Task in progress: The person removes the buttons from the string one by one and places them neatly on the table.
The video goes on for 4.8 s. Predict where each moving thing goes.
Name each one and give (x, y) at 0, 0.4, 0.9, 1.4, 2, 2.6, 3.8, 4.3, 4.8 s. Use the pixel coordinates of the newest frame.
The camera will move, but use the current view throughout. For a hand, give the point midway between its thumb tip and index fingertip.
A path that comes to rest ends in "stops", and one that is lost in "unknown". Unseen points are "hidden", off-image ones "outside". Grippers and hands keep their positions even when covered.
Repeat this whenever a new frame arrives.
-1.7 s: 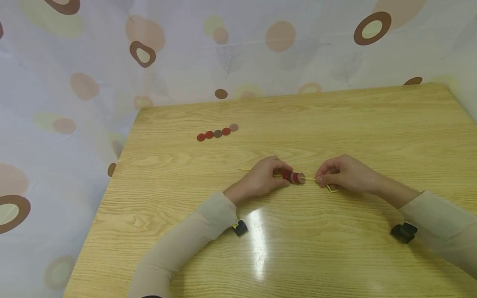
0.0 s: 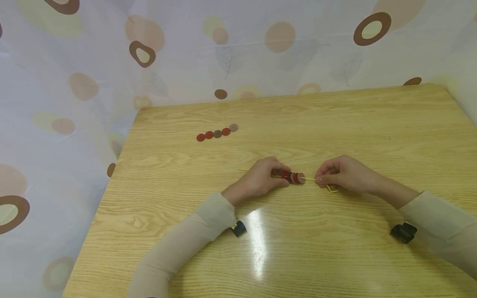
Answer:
red button: (285, 175) (285, 175) (283, 174) (282, 174) (280, 175) (278, 174) (271, 173) (269, 172) (267, 172)
left hand: (293, 177) (293, 177) (292, 176) (290, 176) (287, 175) (285, 174) (279, 173) (277, 172) (274, 171)

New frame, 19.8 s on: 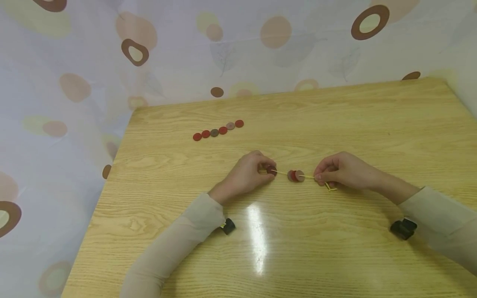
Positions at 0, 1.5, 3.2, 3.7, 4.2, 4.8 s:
dark brown button: (271, 171) (266, 170) (259, 168) (256, 167) (253, 166) (250, 166)
left hand: (279, 172) (274, 171) (267, 169) (264, 169) (262, 169) (259, 167)

